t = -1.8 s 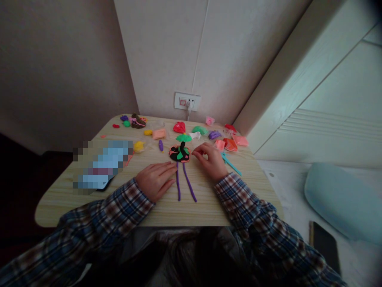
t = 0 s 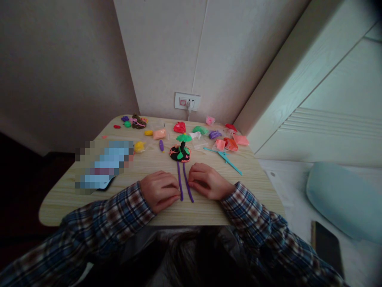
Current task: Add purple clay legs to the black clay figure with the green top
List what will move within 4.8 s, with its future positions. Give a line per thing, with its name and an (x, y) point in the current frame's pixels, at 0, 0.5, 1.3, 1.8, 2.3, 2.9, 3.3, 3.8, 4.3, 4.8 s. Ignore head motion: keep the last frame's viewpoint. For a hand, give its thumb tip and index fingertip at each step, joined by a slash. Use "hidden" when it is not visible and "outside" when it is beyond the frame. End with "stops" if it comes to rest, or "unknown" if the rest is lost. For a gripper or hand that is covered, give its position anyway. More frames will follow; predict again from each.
small oblong purple clay lump: (161, 145) (161, 145) (161, 145) (161, 145) (160, 143) (164, 147) (172, 164) stops
left hand: (178, 196)/(180, 197) (177, 200)/(183, 199) (185, 210)/(196, 180) (159, 143)/(160, 145) (163, 144)/(158, 147) (167, 152)/(167, 146) (176, 168)/(178, 165) (181, 169)/(180, 170) (181, 166)/(179, 172) (179, 166)/(175, 174)
right hand: (190, 184)/(191, 188) (192, 187)/(195, 195) (200, 157)/(198, 168) (210, 147)/(206, 157) (213, 132)/(207, 142) (194, 152)/(190, 148) (180, 168)/(178, 164) (181, 168)/(180, 168) (181, 169)/(184, 171) (180, 169)/(181, 171)

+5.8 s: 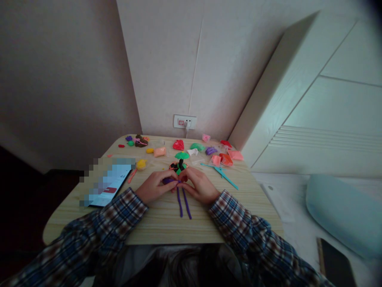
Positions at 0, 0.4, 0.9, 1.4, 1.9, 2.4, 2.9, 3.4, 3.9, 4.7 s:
left hand: (179, 183)/(178, 186) (178, 182)/(175, 188) (179, 182)/(175, 189) (180, 183)/(174, 191) (169, 169)/(167, 179) (173, 174)/(174, 184) (174, 176)/(178, 180) (177, 176)/(176, 185) (176, 174)/(176, 182) (178, 180)/(176, 180)
right hand: (179, 184)/(180, 182) (179, 183)/(180, 184) (178, 185)/(180, 185) (177, 186)/(179, 189) (186, 176)/(185, 180) (185, 178)/(179, 179) (182, 181)/(178, 182) (183, 179)/(180, 181) (182, 176)/(181, 178) (180, 175)/(179, 177)

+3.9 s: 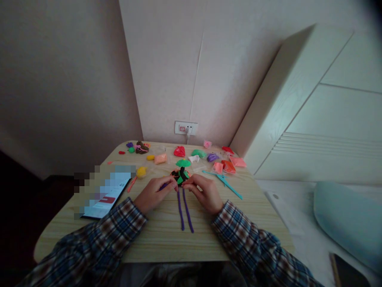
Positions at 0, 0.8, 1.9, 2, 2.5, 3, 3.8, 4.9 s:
left hand: (177, 183)/(177, 192) (179, 189)/(177, 189) (183, 191)/(178, 193) (182, 192)/(175, 194) (179, 187)/(173, 192) (181, 198)/(176, 197) (179, 186)/(176, 193) (180, 188)/(176, 196)
right hand: (184, 186)/(183, 187) (181, 184)/(180, 186) (181, 190)/(178, 190) (181, 191)/(177, 188) (186, 186)/(180, 181) (180, 192)/(178, 194) (185, 180)/(182, 181) (179, 190)/(177, 187)

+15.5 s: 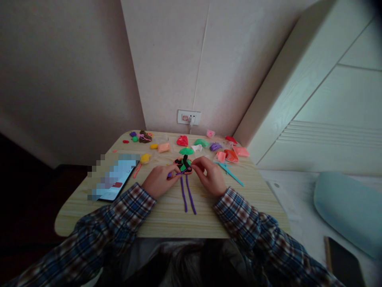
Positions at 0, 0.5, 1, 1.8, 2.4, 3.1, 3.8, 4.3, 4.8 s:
small oblong purple clay lump: (171, 175) (171, 174) (171, 175) (171, 175) (171, 175) (173, 178) (174, 182) stops
left hand: (180, 176)/(180, 176) (180, 177)/(180, 176) (180, 176)/(180, 176) (181, 177)/(180, 177) (181, 176)/(180, 176) (185, 180)/(182, 182) (181, 184)/(178, 188) (182, 184)/(181, 186) (182, 183)/(182, 182)
right hand: (193, 167)/(191, 169) (202, 161)/(200, 161) (190, 169)/(189, 169) (187, 172)/(186, 173) (189, 171)/(187, 171) (186, 175)/(181, 176) (175, 182)/(180, 184) (179, 182)/(178, 185) (183, 182)/(179, 187)

